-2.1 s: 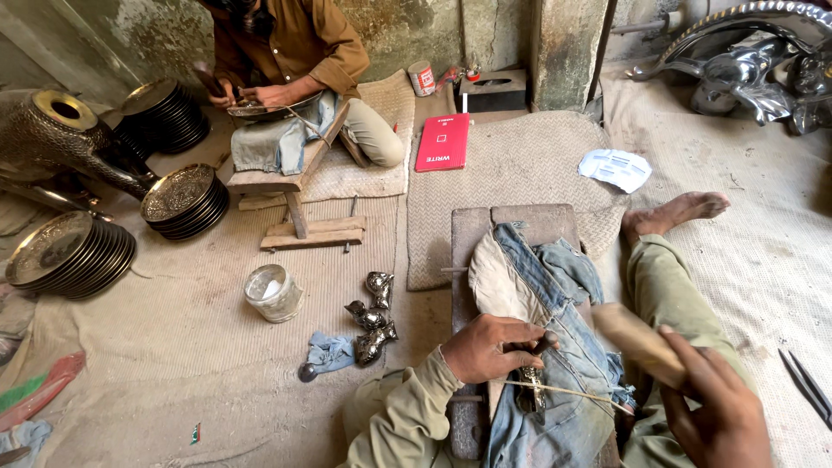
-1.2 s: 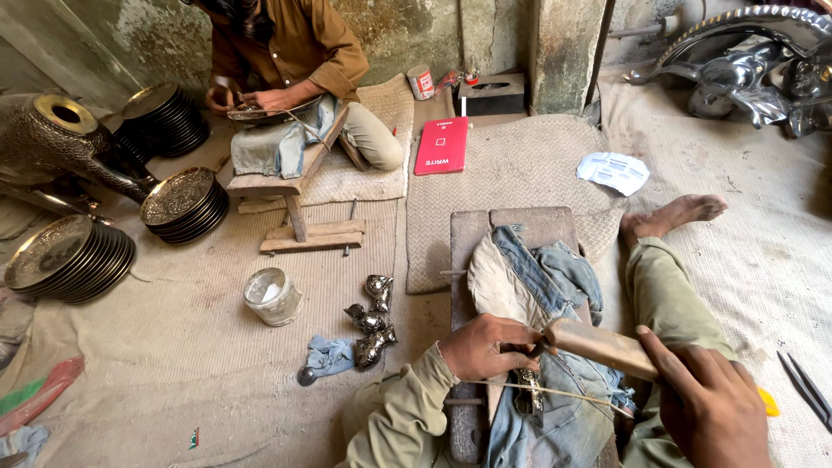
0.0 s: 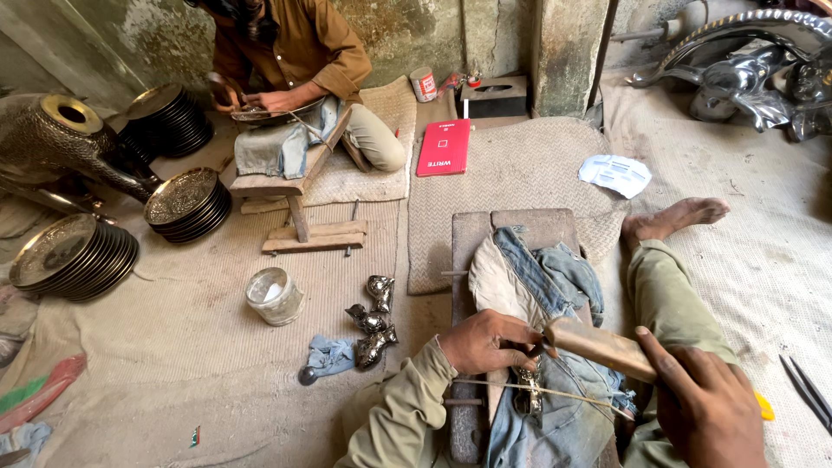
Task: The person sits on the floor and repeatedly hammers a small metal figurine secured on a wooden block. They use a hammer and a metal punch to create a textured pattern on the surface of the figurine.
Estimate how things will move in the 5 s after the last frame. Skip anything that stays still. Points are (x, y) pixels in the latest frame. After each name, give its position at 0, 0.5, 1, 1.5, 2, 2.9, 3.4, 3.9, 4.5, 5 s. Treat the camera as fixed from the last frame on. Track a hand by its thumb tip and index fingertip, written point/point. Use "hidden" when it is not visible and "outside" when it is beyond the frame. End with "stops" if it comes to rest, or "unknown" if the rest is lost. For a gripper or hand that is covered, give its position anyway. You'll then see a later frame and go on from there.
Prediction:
wooden hammer stick with yellow patch: (614, 350) (625, 358) (624, 340) (650, 328) (622, 325) (595, 310) (612, 294) (585, 303) (593, 290) (590, 300)
dark metal punch: (539, 347) (540, 349) (533, 333) (534, 333) (527, 320) stops
left hand: (534, 372)/(552, 352) (534, 369)/(551, 349) (537, 356)/(548, 327) (535, 357)/(548, 329) (526, 345)/(539, 317) (528, 354)/(541, 323) stops
right hand: (660, 382)/(641, 332) (664, 386)/(653, 334) (666, 384)/(652, 318) (658, 358)/(662, 303) (647, 371)/(634, 307) (643, 333)/(617, 290) (636, 328)/(622, 278) (626, 321)/(603, 280) (627, 318)/(614, 270) (632, 323)/(608, 278)

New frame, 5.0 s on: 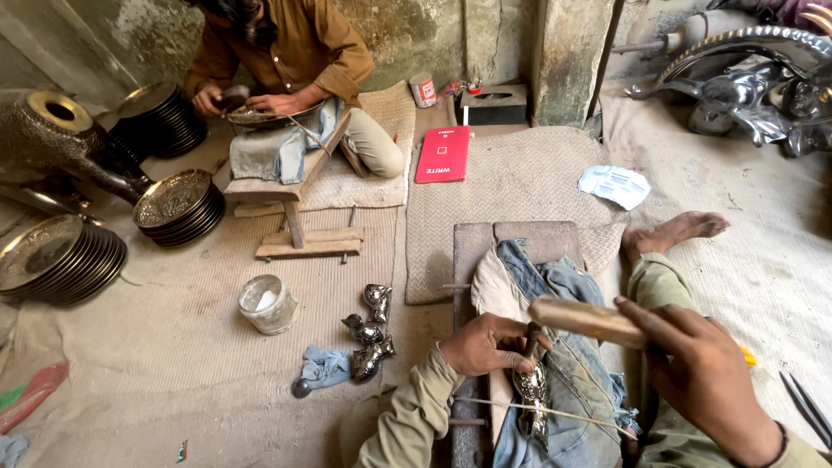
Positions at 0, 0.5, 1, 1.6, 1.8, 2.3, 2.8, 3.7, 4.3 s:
wooden hammer stick with yellow patch: (599, 324) (596, 319) (604, 320) (633, 309) (620, 311) (606, 300) (603, 305) (615, 282) (620, 288)
dark metal punch: (530, 342) (533, 335) (536, 333) (516, 319) (523, 322) (528, 327) stops
left hand: (532, 371)/(548, 346) (535, 359)/(548, 330) (537, 363)/(548, 337) (525, 349)/(532, 319) (526, 349)/(536, 322) (529, 356)/(542, 330) stops
right hand: (643, 349)/(620, 302) (637, 341)/(619, 298) (653, 349)/(630, 303) (655, 351)/(650, 304) (644, 353)/(636, 298) (633, 328)/(626, 293) (639, 339)/(621, 292) (638, 325)/(632, 274) (643, 328)/(636, 277)

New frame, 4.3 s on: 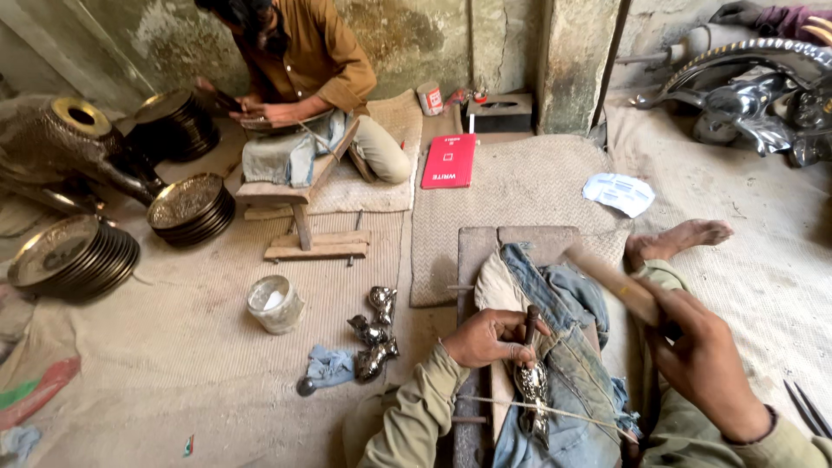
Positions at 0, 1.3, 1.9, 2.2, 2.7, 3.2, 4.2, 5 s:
wooden hammer stick with yellow patch: (621, 287) (610, 306) (602, 312) (614, 301) (608, 291) (612, 274) (620, 274) (599, 296)
left hand: (531, 354)/(547, 333) (537, 352)/(550, 324) (538, 355)/(549, 333) (528, 340)/(533, 320) (534, 348)/(544, 321) stops
right hand: (644, 326)/(637, 276) (652, 334)/(635, 297) (644, 346)/(620, 300) (640, 344)/(631, 293) (634, 331)/(629, 281) (636, 316)/(631, 278) (642, 315)/(638, 267) (637, 326)/(622, 285)

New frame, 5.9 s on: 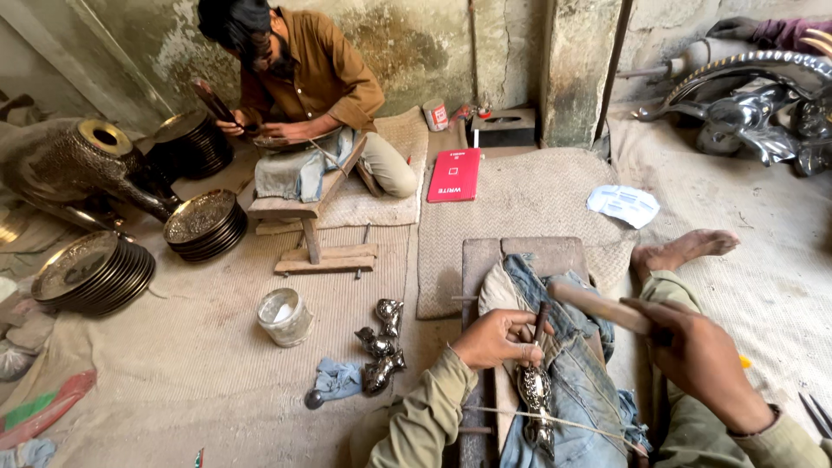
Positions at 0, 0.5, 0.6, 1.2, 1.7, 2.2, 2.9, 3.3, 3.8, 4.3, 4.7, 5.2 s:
wooden hammer stick with yellow patch: (607, 309) (618, 292) (597, 311) (615, 280) (594, 297) (595, 301) (607, 274) (605, 275) (593, 309) (595, 309) (660, 390) (603, 303)
dark metal punch: (539, 326) (538, 330) (537, 325) (531, 322) (530, 320) (531, 322) (531, 318) (532, 318) (531, 318) (534, 316) (500, 323) (521, 316)
left hand: (541, 355)/(550, 330) (537, 356)/(548, 334) (537, 356)/(549, 333) (535, 348)/(541, 322) (536, 348)/(543, 323) (534, 349)/(543, 323) (533, 346)/(544, 321) (533, 347)/(545, 321) (536, 344)/(543, 319) (536, 347)/(544, 325) (518, 339)/(509, 322) (534, 334)/(525, 314)
right hand: (650, 342)/(634, 303) (639, 331)/(641, 290) (646, 343)/(612, 307) (626, 322)/(632, 277) (628, 313)/(605, 293) (631, 318)/(614, 290) (632, 315)/(625, 270) (631, 319)/(622, 272) (643, 329)/(613, 293) (640, 336)/(615, 303) (608, 415)/(623, 382) (616, 362)/(623, 328)

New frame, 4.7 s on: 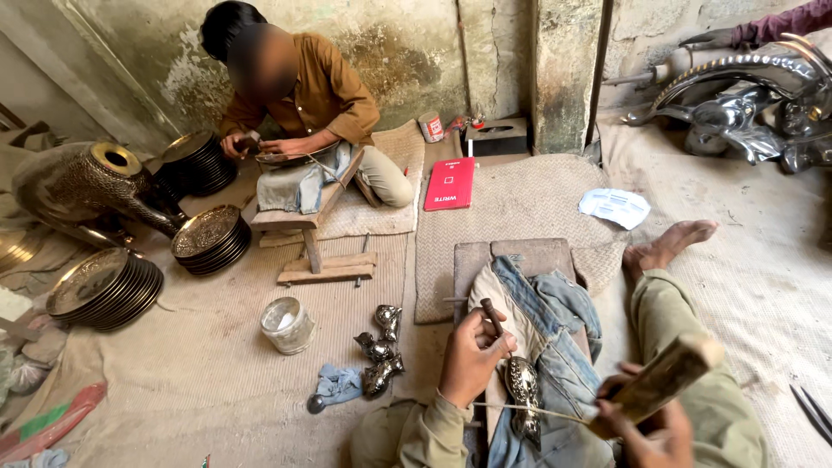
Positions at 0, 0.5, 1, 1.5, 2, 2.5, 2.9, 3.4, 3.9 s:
wooden hammer stick with yellow patch: (654, 386) (596, 302) (586, 283) (560, 288) (552, 270) (547, 287) (545, 272) (548, 289) (548, 274)
dark metal punch: (495, 322) (515, 315) (518, 318) (518, 310) (511, 310) stops
left hand: (513, 338)/(504, 321) (527, 332)/(519, 313) (532, 336)/(517, 317) (527, 328)/(525, 310) (525, 330)/(519, 311) stops
right hand: (603, 412)/(618, 379) (610, 359)/(617, 326) (622, 322)/(618, 290) (592, 299)/(593, 281) (581, 294)/(580, 277) stops

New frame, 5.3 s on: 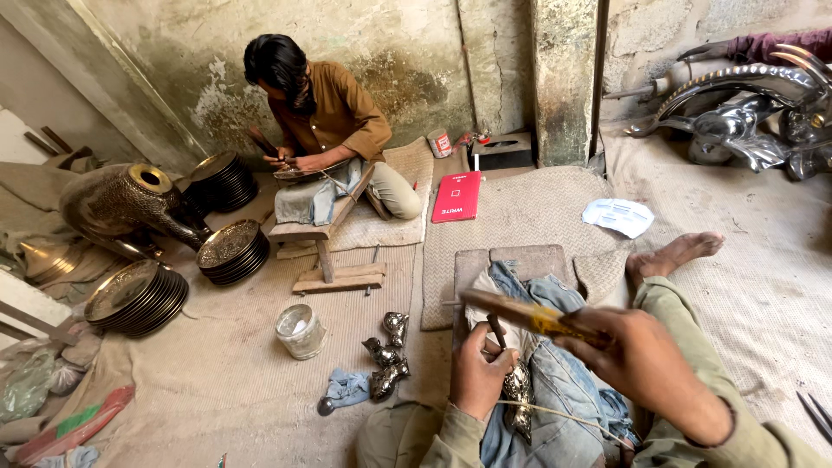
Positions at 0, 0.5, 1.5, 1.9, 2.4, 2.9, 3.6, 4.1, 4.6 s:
wooden hammer stick with yellow patch: (536, 319) (536, 327) (536, 339) (537, 352) (535, 361) (540, 384) (545, 396) (546, 400) (545, 404)
dark metal punch: (498, 334) (494, 337) (494, 349) (495, 355) (496, 368) (494, 382) (493, 394) stops
left hand: (515, 351)/(504, 336) (512, 351)/(501, 338) (512, 362)/(501, 342) (513, 364)/(503, 350) (513, 367)/(507, 362) (509, 372)/(506, 361) (511, 380)/(503, 369) (512, 384)/(508, 372) (508, 387)/(507, 373)
right hand: (557, 340)/(564, 315) (561, 356)/(566, 331) (578, 386)/(580, 359) (582, 407)/(583, 376) (583, 420)/(588, 387) (591, 433)/(593, 409) (595, 439)/(605, 422) (601, 447)/(614, 436) (614, 443)/(619, 434)

